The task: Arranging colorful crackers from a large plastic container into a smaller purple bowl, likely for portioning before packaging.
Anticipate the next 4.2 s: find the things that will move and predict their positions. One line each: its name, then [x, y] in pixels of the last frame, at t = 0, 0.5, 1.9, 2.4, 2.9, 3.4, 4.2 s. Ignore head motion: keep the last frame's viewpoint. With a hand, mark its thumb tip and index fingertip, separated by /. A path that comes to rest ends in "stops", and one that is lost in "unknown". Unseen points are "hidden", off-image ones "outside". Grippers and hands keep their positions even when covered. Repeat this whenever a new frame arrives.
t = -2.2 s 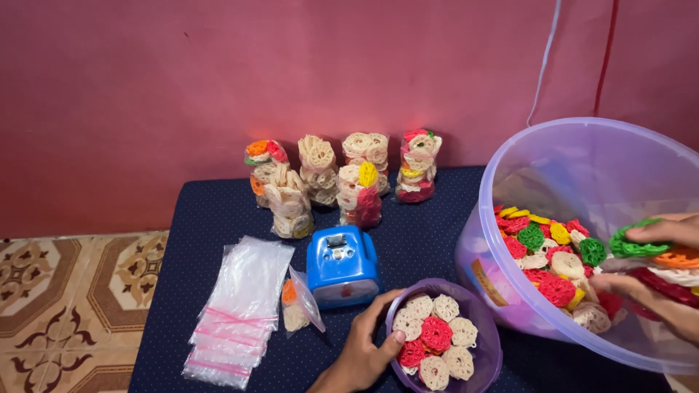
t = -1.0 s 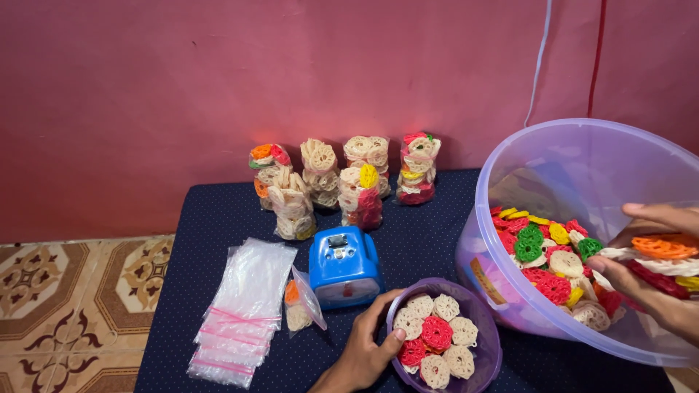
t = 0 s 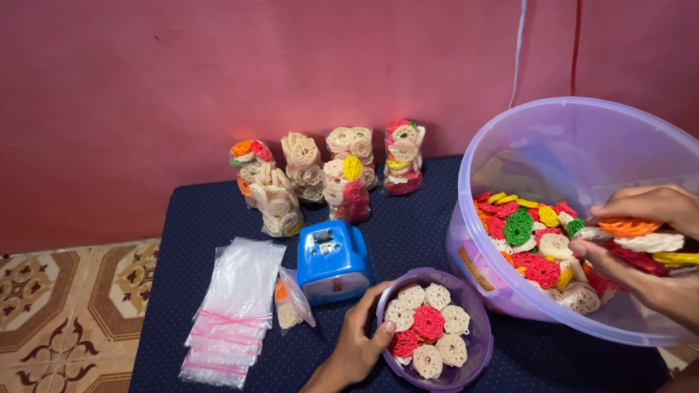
handful of colorful crackers: [639, 242] [642, 237] [643, 245] [640, 242] [637, 238] [646, 243] [655, 245]
right hand: [578, 251]/[593, 211] [569, 238]/[614, 258] [579, 254]/[594, 223] [595, 243]/[601, 212] [604, 240]/[612, 214] [613, 248]/[623, 212] [588, 245]/[650, 256]

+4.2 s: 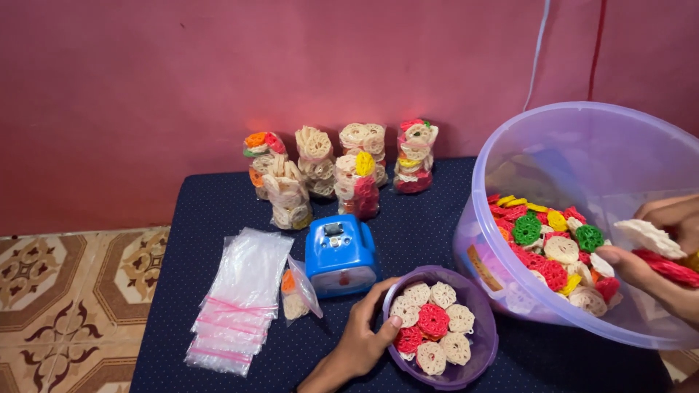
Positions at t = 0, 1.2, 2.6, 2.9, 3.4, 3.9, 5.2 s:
handful of colorful crackers: [662, 250] [667, 250] [669, 237] [666, 235] [686, 246] [676, 230] [689, 238]
right hand: [595, 247]/[656, 261] [607, 257]/[641, 207] [631, 231]/[614, 211] [633, 229]/[612, 204] [635, 239]/[632, 250] [646, 232]/[634, 198] [641, 223]/[635, 214]

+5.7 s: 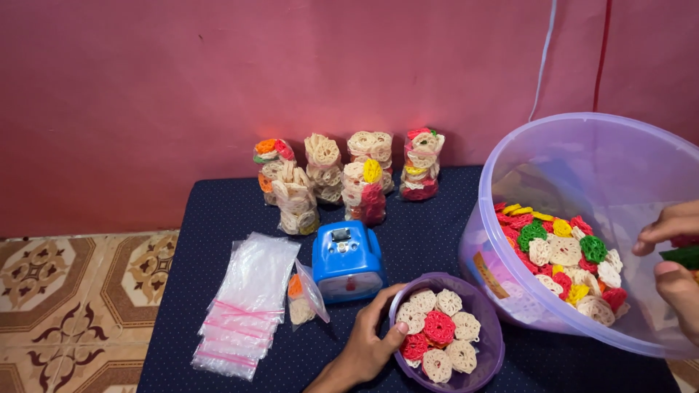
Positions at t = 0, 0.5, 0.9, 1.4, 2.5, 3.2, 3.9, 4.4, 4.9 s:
handful of colorful crackers: [685, 255] outside outside outside [695, 265] [688, 261] [695, 258] hidden hidden
yellow cracker: outside outside outside outside outside [695, 276] [698, 266] hidden hidden
right hand: [658, 256]/[643, 234] [678, 253]/[679, 249] [666, 275]/[682, 268] [669, 282]/[650, 253] [647, 253]/[636, 248] [631, 240]/[620, 251] [644, 241]/[636, 234] unknown

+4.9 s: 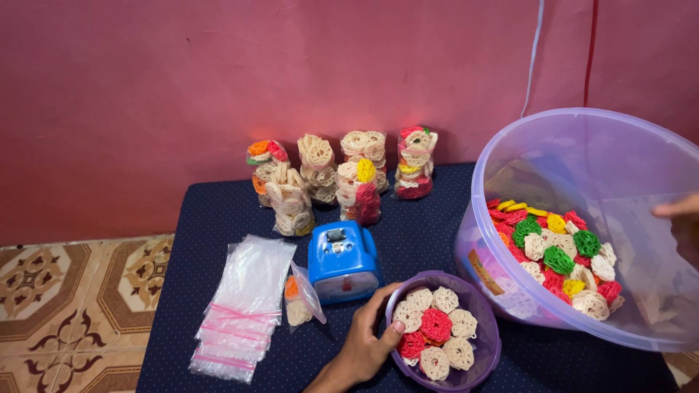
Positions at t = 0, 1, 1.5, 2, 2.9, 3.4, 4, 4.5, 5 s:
yellow cracker: hidden [690, 216] [685, 233] [655, 380] [466, 350] [453, 348] stops
right hand: [646, 211]/[690, 230] [665, 219]/[649, 193] [676, 231]/[664, 181] [560, 347]/[593, 320] [475, 347]/[464, 356] [476, 353]/[464, 356] [466, 351]/[453, 335] outside/[485, 363] [622, 257]/[591, 175]

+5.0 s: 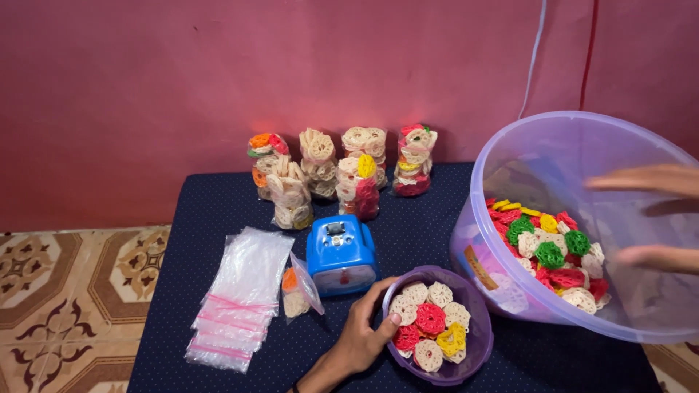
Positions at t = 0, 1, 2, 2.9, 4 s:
handful of cream, red and green crackers: hidden hidden [641, 261] [660, 275] [653, 276]
right hand: [616, 259]/[589, 180] [511, 287]/[477, 240] [626, 259]/[626, 239] [610, 270]/[634, 253] [592, 261]/[619, 277]

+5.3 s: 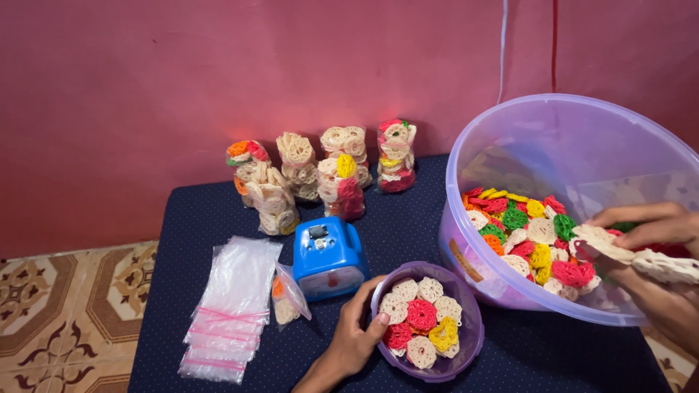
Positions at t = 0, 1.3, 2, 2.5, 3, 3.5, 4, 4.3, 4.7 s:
handful of cream, red and green crackers: [644, 253] [639, 257] [654, 259] [666, 239] [671, 238] [672, 246] [679, 241] [683, 238] [677, 232]
right hand: [597, 257]/[601, 242] [616, 254]/[607, 242] [622, 249]/[651, 272] [655, 215]/[644, 201] [689, 213]/[653, 231] [672, 230]/[622, 211] unknown

